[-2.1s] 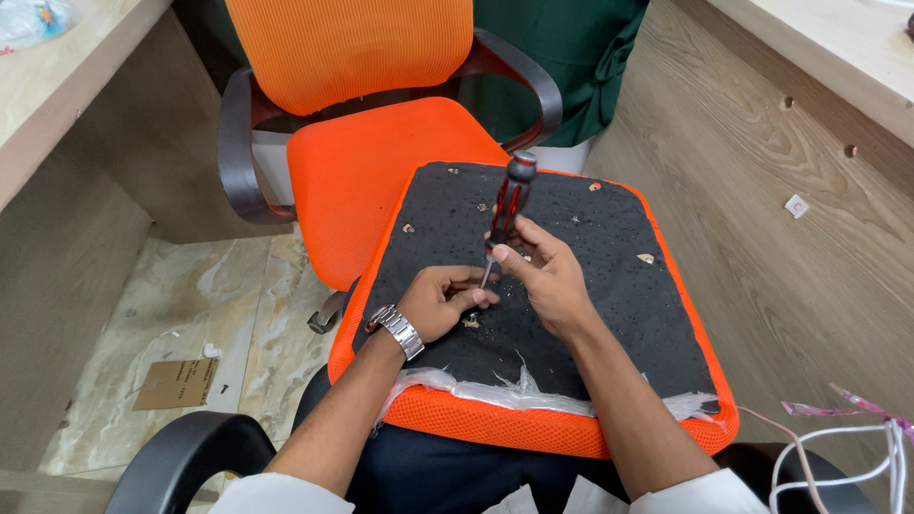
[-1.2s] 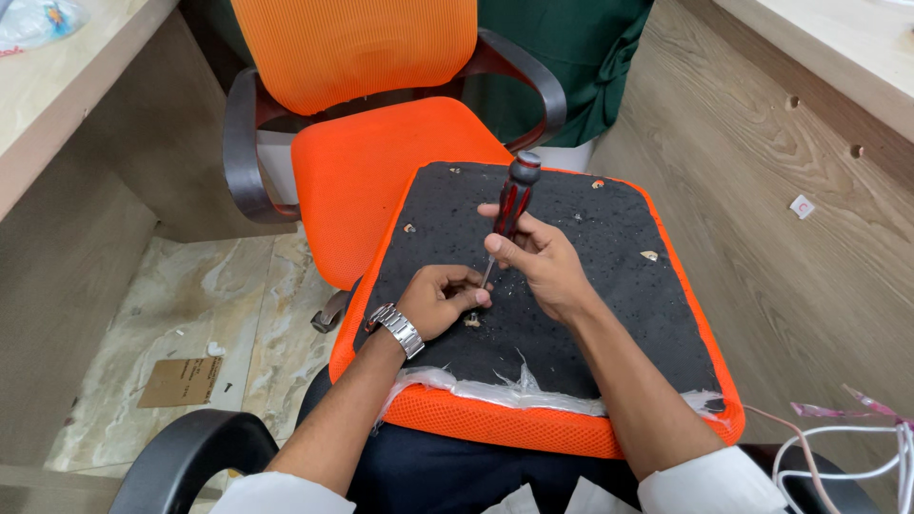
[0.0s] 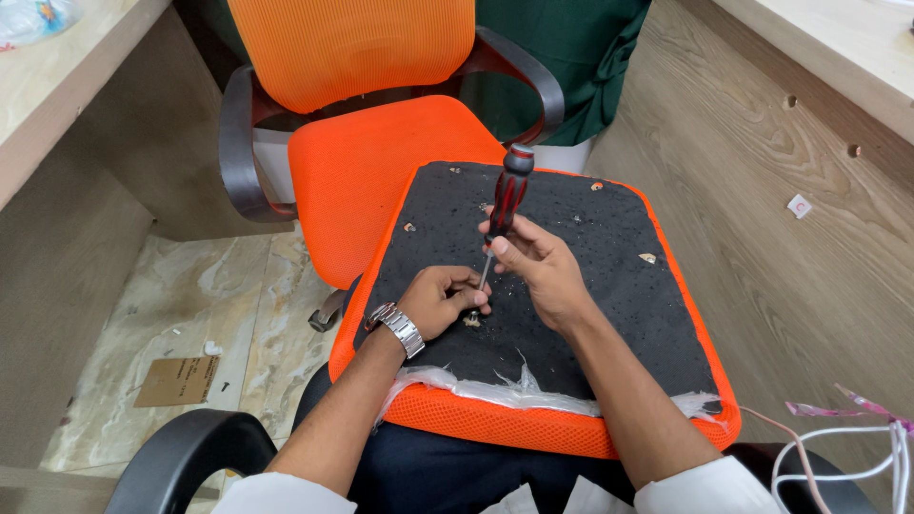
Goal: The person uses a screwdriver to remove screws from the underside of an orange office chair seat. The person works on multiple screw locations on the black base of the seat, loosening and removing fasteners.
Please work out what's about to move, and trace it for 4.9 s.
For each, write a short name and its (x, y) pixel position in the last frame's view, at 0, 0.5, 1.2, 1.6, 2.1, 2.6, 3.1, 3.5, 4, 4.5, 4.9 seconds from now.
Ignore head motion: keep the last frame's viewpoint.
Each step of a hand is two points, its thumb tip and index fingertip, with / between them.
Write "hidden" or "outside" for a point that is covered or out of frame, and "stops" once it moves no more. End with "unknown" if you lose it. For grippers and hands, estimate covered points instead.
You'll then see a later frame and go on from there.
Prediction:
red and black screwdriver: (504, 211) (507, 212) (503, 212) (511, 213) (502, 212) (517, 210) (538, 219) (544, 218) (533, 217) stops
right hand: (497, 244)/(490, 215) (489, 248)/(486, 215) (500, 249)/(495, 214) (489, 254)/(484, 224) (481, 268)/(479, 225) (498, 241)/(501, 203) (522, 236)/(521, 205) (514, 235)/(515, 207) (512, 241)/(511, 205) stops

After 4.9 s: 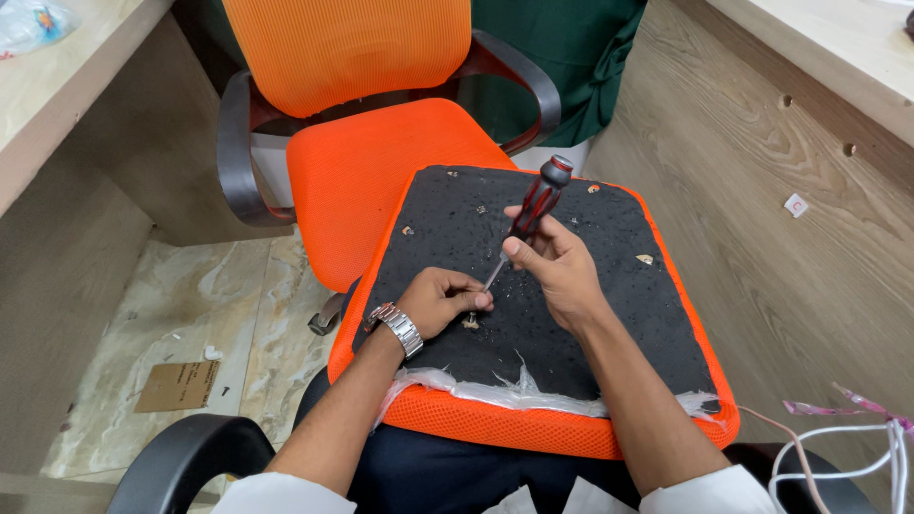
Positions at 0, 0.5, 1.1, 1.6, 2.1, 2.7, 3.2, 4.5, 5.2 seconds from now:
red and black screwdriver: (530, 216) (537, 218) (540, 218) (538, 218) (532, 217) (527, 218) (527, 218) (531, 238) (559, 225)
left hand: (486, 300)/(490, 296) (488, 304)/(483, 296) (488, 305)/(489, 295) (487, 305)/(486, 295) (484, 304)/(486, 293) (485, 305)/(486, 295) (483, 305)/(482, 296) (477, 326)/(483, 296) (478, 316)/(478, 282)
right hand: (507, 244)/(509, 212) (512, 241)/(514, 207) (510, 243)/(511, 204) (510, 241)/(506, 209) (502, 243)/(501, 212) (504, 245)/(501, 211) (503, 247)/(501, 211) (495, 267)/(495, 222) (532, 226)/(537, 211)

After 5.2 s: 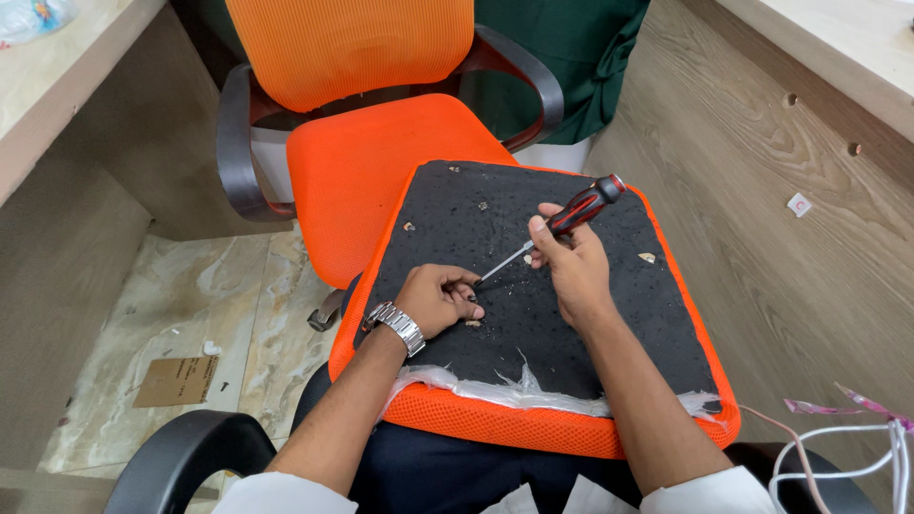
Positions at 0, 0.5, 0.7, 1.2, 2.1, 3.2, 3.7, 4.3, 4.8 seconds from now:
red and black screwdriver: (563, 223) (563, 224) (567, 224) (575, 227) (582, 227) (563, 227) (560, 221) (545, 220) (539, 222)
small black screw: (473, 298) (493, 299) (493, 299) (493, 299) (493, 299) (475, 303) stops
left hand: (479, 314)/(479, 280) (473, 288)/(478, 280) (470, 281)/(467, 275) (478, 290)/(471, 280) (473, 272)/(459, 287) (478, 312)/(478, 298) (485, 317)/(476, 296) stops
right hand: (535, 223)/(540, 208) (534, 224)/(539, 210) (541, 219)/(546, 214) (549, 217)/(550, 218) (555, 216)/(556, 223) (533, 226)/(551, 216) (532, 233)/(550, 206) (520, 239)/(531, 204) (513, 242)/(522, 205)

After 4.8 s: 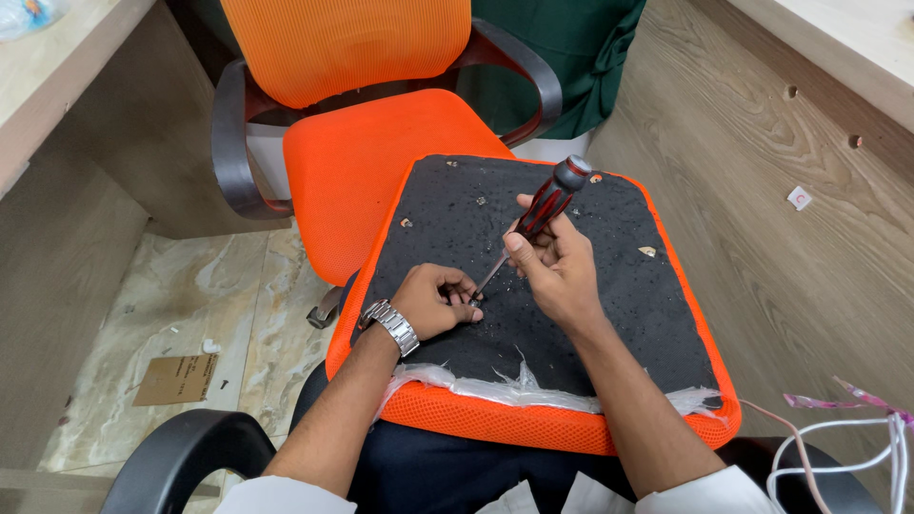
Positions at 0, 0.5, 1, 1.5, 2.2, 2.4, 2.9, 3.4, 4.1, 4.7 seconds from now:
red and black screwdriver: (537, 217) (537, 217) (530, 214) (481, 207) (502, 206) (495, 205) (505, 206) (500, 205) (522, 216) (525, 215)
left hand: (479, 318)/(477, 298) (478, 317)/(476, 297) (477, 318)/(476, 298) (480, 318)/(474, 302) (479, 298)/(478, 289) (483, 299)/(484, 283) stops
right hand: (511, 238)/(519, 200) (511, 240)/(518, 202) (505, 240)/(507, 198) (460, 247)/(465, 207) (488, 241)/(485, 211) (490, 248)/(487, 211) (496, 250)/(489, 211) (498, 248)/(488, 215) (491, 258)/(502, 223) (496, 254)/(498, 222)

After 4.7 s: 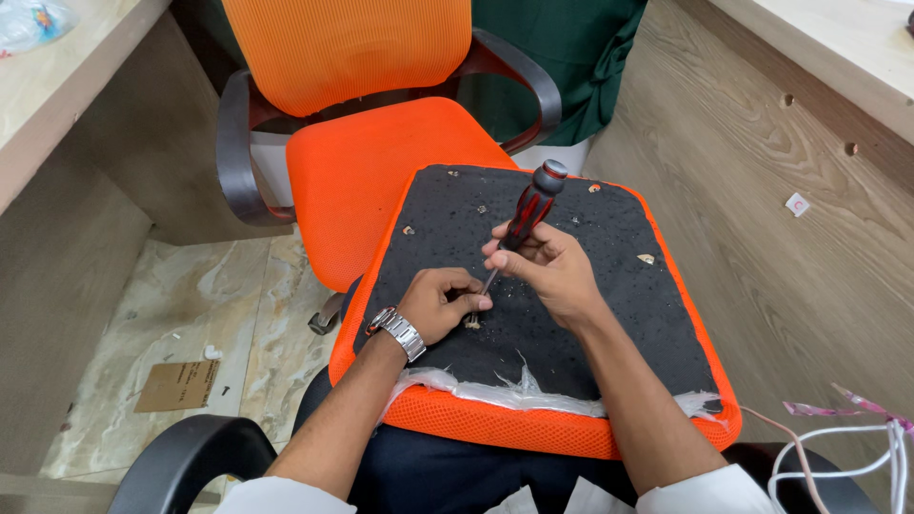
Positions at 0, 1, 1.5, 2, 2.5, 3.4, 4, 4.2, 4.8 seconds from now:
left hand: (487, 304)/(483, 295) (498, 290)/(495, 277) (492, 298)/(488, 285) (494, 293)/(491, 282) (490, 288)/(494, 281) (490, 289)/(495, 286) (492, 302)/(482, 297) (490, 290)/(495, 288) (492, 295)/(485, 287)
right hand: (496, 260)/(498, 228) (493, 255)/(496, 217) (496, 258)/(503, 222) (508, 249)/(506, 214) (512, 254)/(507, 219) (513, 253)/(508, 224) (498, 263)/(502, 231) (516, 252)/(508, 220) (508, 252)/(505, 227)

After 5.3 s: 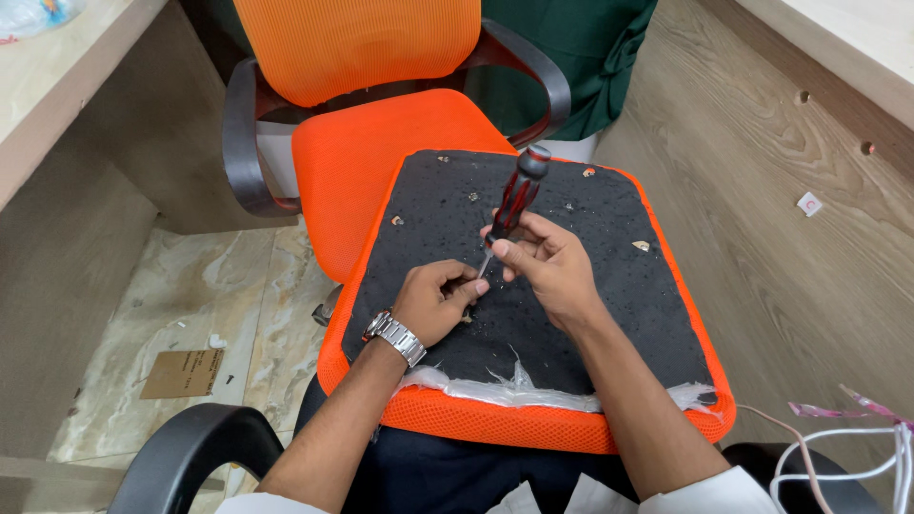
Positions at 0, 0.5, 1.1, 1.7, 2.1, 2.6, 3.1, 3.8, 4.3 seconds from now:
right hand: (495, 245)/(491, 217) (486, 250)/(488, 219) (496, 251)/(493, 229) (503, 254)/(504, 212) stops

